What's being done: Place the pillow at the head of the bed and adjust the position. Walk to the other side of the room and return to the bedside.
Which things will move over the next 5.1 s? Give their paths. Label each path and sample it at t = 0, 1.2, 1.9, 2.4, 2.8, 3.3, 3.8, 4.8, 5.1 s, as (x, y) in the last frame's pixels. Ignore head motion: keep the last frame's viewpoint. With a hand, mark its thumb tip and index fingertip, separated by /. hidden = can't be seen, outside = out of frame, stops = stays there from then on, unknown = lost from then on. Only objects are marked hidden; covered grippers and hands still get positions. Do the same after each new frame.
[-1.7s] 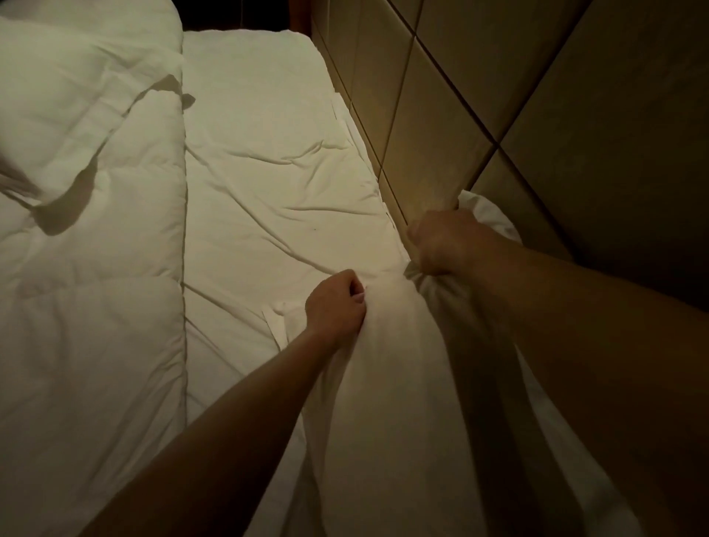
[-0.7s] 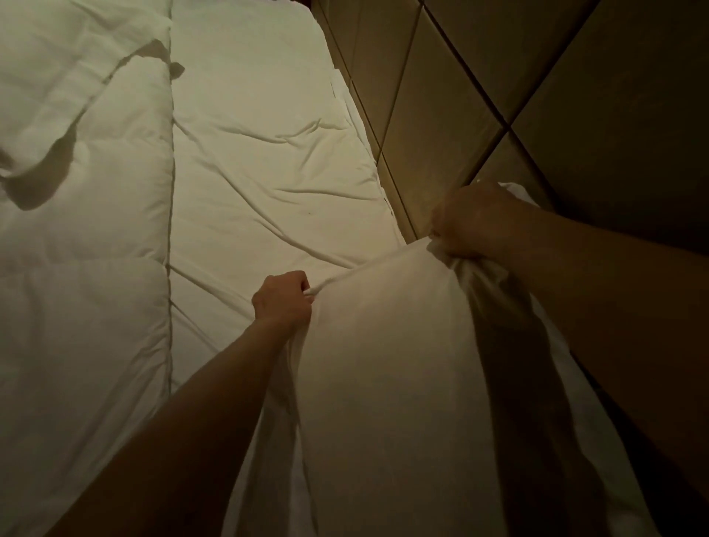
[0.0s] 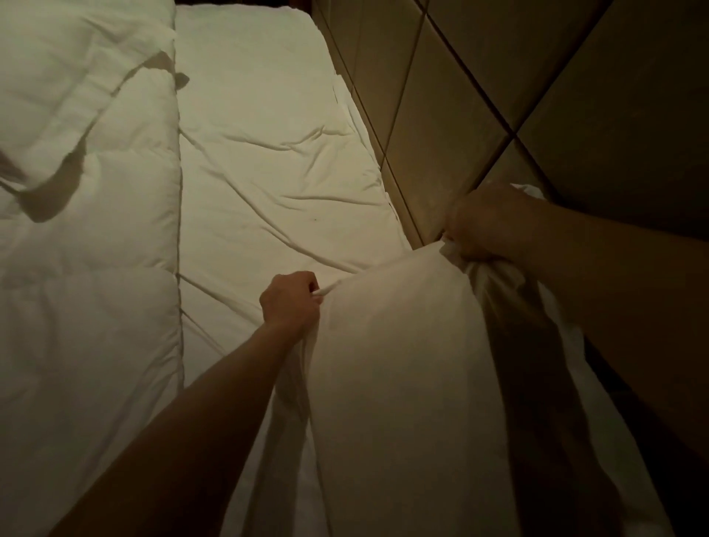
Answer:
white pillow: (460, 399) (470, 427) outside stops
left hand: (315, 290)/(315, 294) (347, 256)/(347, 250) (255, 182)/(248, 167) unknown
right hand: (461, 240)/(467, 234) (443, 224)/(455, 217) (415, 184)/(431, 161) unknown

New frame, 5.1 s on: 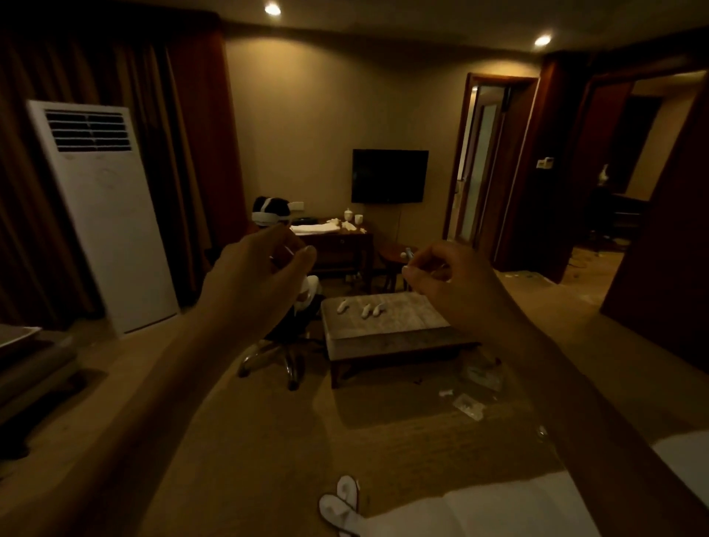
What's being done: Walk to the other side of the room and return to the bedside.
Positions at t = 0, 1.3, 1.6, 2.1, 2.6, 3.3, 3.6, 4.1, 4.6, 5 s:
left hand: (313, 247)/(312, 252) (314, 167)/(315, 173) (358, 165)/(358, 169) (415, 162)/(415, 167) (469, 163)/(468, 167) (561, 173)/(560, 178) (618, 171)/(617, 177) (691, 179)/(687, 184) outside outside
right hand: (403, 265)/(407, 265) (348, 176)/(349, 176) (385, 172)/(386, 173) (437, 172)/(438, 172) (485, 171)/(488, 172) (574, 181)/(577, 183) (637, 179)/(640, 182) outside outside outside

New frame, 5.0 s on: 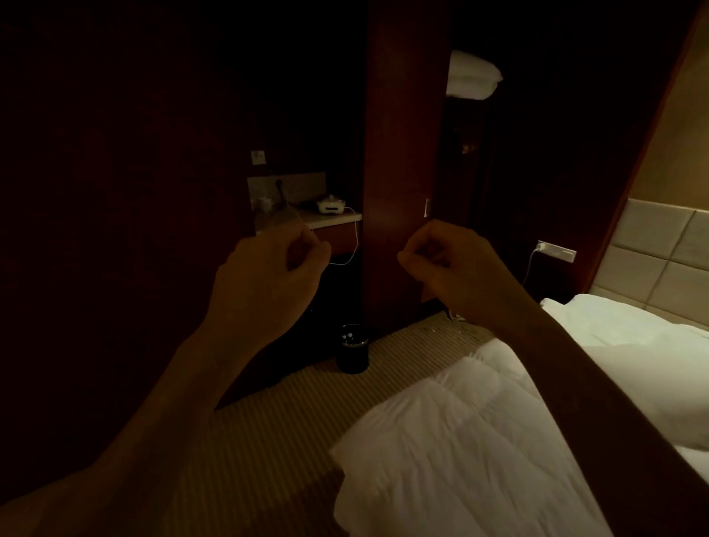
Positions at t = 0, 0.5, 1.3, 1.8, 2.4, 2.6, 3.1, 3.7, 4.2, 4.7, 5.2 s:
left hand: (325, 242)/(320, 258) (340, 175)/(338, 185) (317, 163)/(315, 171) (338, 161)/(335, 168) (405, 155)/(405, 160) (426, 155)/(426, 160) (467, 155)/(465, 158) (511, 158)/(512, 161) (580, 156)/(583, 159) (632, 164)/(636, 167) (679, 165)/(683, 170)
right hand: (401, 252)/(403, 252) (389, 182)/(389, 182) (351, 173)/(351, 173) (362, 170)/(365, 171) (423, 162)/(425, 163) (441, 165)/(443, 166) (473, 163)/(476, 164) (517, 164)/(519, 165) (590, 167)/(597, 168) (639, 178)/(643, 179) (676, 178)/(676, 180)

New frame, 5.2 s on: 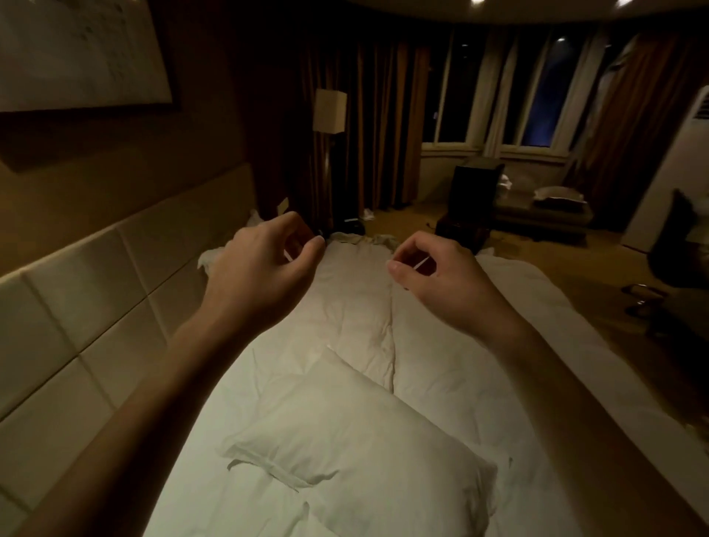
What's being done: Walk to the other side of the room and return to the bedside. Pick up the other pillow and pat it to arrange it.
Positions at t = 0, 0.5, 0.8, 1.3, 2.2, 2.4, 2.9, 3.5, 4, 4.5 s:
white pillow: (366, 454) (366, 454) (366, 454) (366, 454) (366, 454) (366, 454) (366, 454) (356, 464) (357, 469) (359, 470)
left hand: (325, 234)/(318, 241) (357, 243)/(351, 249) (370, 256)/(364, 257) (351, 314)/(351, 313) (364, 395)/(361, 379) (362, 399)/(359, 384) (358, 400)/(328, 381) (349, 400)/(348, 393) (349, 402)/(329, 381) (336, 396)/(323, 397)
right hand: (389, 260)/(392, 262) (422, 264)/(423, 266) (436, 280)/(441, 276) (436, 350)/(448, 349) (404, 423)/(415, 423) (409, 432)/(421, 432) (399, 432)/(441, 442) (411, 449)/(409, 442) (413, 448)/(442, 448) (426, 455)/(426, 465)

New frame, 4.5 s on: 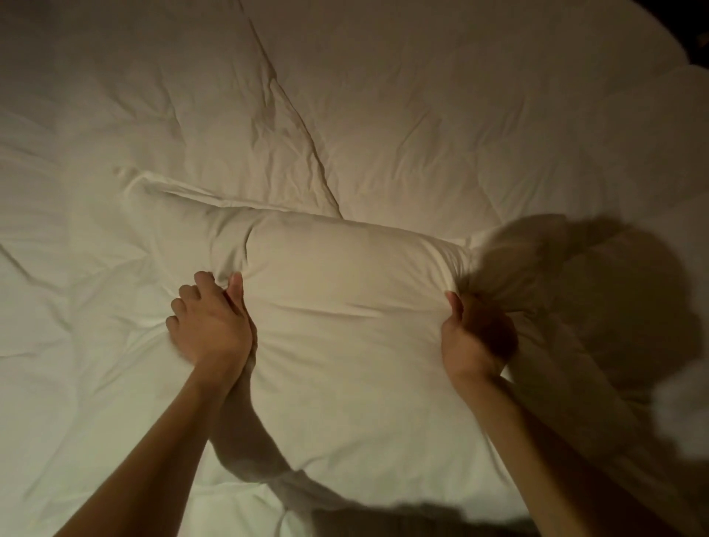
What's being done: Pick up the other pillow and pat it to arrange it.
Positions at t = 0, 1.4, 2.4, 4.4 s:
white pillow: (338, 354) (302, 363) hidden hidden
left hand: (231, 277)/(205, 289) (14, 329)/(29, 379) unknown
right hand: (458, 297)/(465, 316) (521, 244)/(508, 264) unknown

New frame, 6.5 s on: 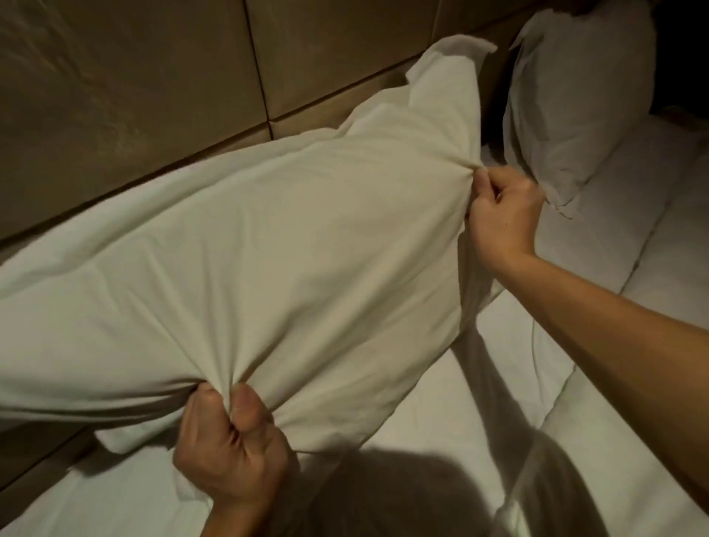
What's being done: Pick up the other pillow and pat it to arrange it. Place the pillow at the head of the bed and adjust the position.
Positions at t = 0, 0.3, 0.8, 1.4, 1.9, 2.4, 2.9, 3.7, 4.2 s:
white pillow: (288, 282) (280, 282) (275, 282) (275, 288) (257, 309) (285, 322) (265, 332) (248, 352) (262, 336)
left hand: (212, 390)/(219, 397) (219, 386)/(223, 421) (218, 385)/(220, 423) (219, 387)/(220, 426) (192, 352)/(151, 348) (36, 396)/outside (34, 384)/(37, 381) outside (115, 436)/(71, 420)
right hand: (484, 174)/(472, 199) (478, 181)/(468, 207) (475, 182)/(461, 205) (475, 181)/(461, 204) (444, 183)/(440, 138) (105, 255)/(106, 213) (6, 382)/outside outside outside

